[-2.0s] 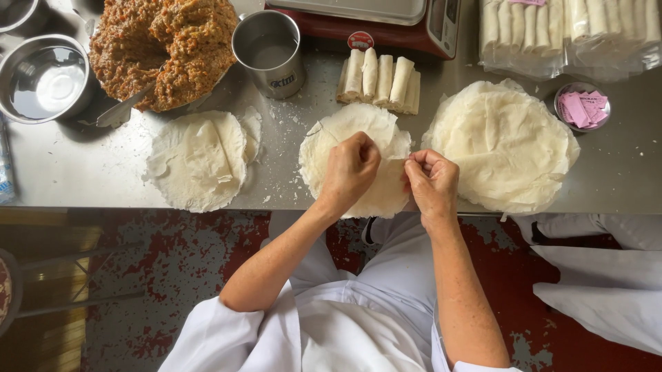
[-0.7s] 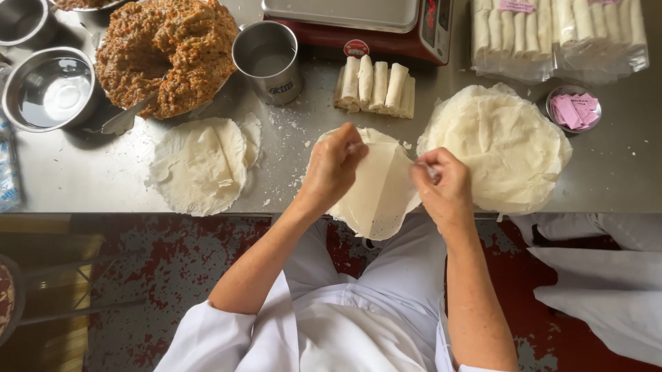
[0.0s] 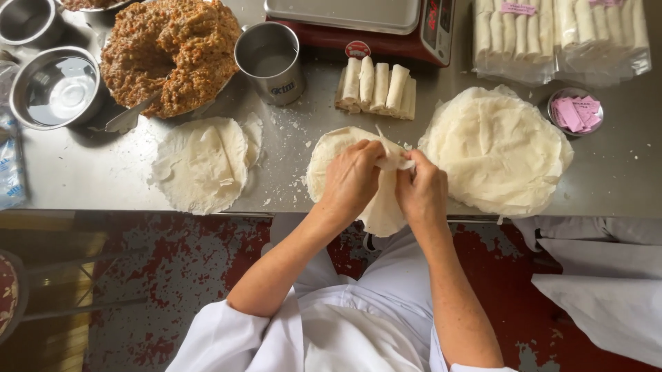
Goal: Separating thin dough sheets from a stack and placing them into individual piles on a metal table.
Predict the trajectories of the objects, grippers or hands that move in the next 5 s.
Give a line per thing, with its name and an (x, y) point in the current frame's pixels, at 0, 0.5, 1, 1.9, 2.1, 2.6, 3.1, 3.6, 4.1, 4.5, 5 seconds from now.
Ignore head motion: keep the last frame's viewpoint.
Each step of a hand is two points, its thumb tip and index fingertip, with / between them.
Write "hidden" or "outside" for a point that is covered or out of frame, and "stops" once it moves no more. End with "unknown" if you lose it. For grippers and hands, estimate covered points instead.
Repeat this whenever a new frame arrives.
small stack of round dough sheets: (341, 167) (341, 167) (341, 167) (341, 167) (341, 167) (341, 167) (361, 176) (381, 151) (357, 160) (353, 158) (352, 162)
thin round dough sheet: (381, 186) (373, 193) (376, 178) (371, 176) (354, 162) (467, 159) (494, 151) stops
thin round dough sheet: hidden hidden (419, 182) (415, 183) (424, 179) (494, 148) hidden hidden hidden hidden hidden
left hand: (372, 165)/(377, 155) (366, 159)/(370, 159) (360, 137)/(357, 145) (357, 153)/(360, 139) (334, 126)/(326, 125) (482, 184)/(477, 170) (345, 152)/(337, 134) (344, 145)/(343, 143) (365, 185)/(371, 191) (395, 174)/(390, 169) (386, 174)/(385, 174)
right hand: (404, 168)/(399, 162) (408, 160)/(402, 173) (451, 151)/(437, 166) (428, 156)/(433, 158) (461, 157)/(480, 159) (504, 125)/(484, 133) (535, 136)/(552, 113) (448, 150)/(388, 170) (413, 160)/(406, 158) (405, 160)/(401, 160) (394, 175)/(397, 172)

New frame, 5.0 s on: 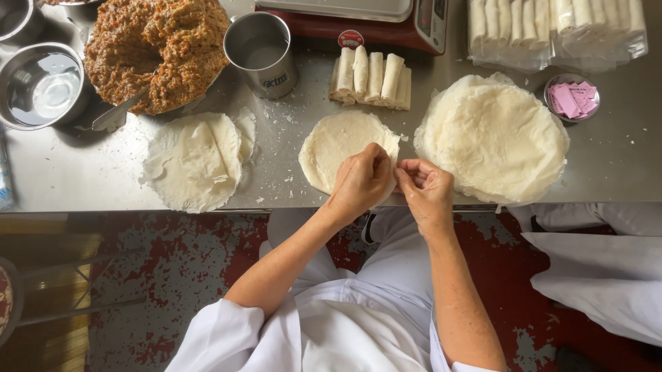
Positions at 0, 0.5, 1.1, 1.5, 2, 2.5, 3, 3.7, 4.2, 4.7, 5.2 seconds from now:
small stack of round dough sheets: (350, 154) (344, 153) (347, 157) (358, 156) (351, 170) (355, 157) (363, 171) (340, 152) (329, 141) (322, 145) (315, 149)
thin round dough sheet: hidden hidden hidden hidden hidden hidden hidden (386, 153) (440, 158) (492, 141) (492, 141)
left hand: (384, 165)/(383, 165) (378, 166)/(378, 166) (374, 175)/(377, 167) (368, 183)/(383, 166) (363, 162)/(367, 156) (346, 180)/(360, 160) (347, 164)/(359, 155) (326, 134)/(334, 134) (337, 167)/(344, 138) (320, 143)/(315, 116) (377, 174)/(374, 173)
right hand: (393, 166)/(395, 163) (394, 170)/(392, 172) (382, 171)/(382, 169) (403, 160)/(397, 162) (377, 160)/(383, 164) (379, 165)/(378, 176) (389, 165)/(393, 183) (410, 140)/(416, 149) (478, 142)/(481, 154) (383, 161)/(379, 162) (382, 164)/(375, 167)

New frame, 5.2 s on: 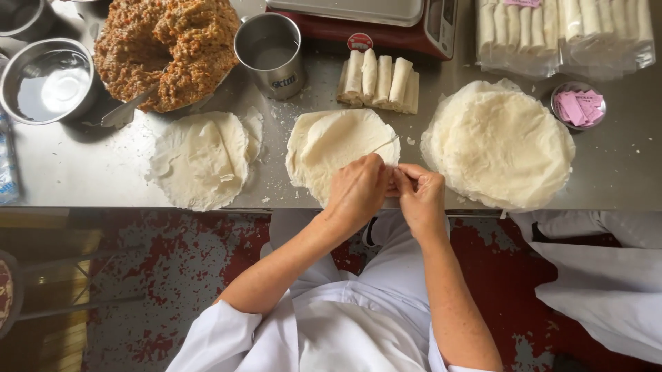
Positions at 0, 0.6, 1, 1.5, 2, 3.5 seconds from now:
thin round dough sheet: (350, 158) (356, 163) (362, 165) (371, 166) (375, 169) (385, 182)
left hand: (383, 177)/(380, 176) (386, 169)/(384, 166) (374, 165)/(377, 167) (387, 164)/(394, 150) (392, 165)/(393, 164) (405, 161)/(399, 147)
right hand: (389, 168)/(382, 170) (396, 167)/(387, 173) (399, 173)/(395, 180) (398, 169)/(392, 175) (402, 183)/(394, 176) (414, 171)/(419, 177)

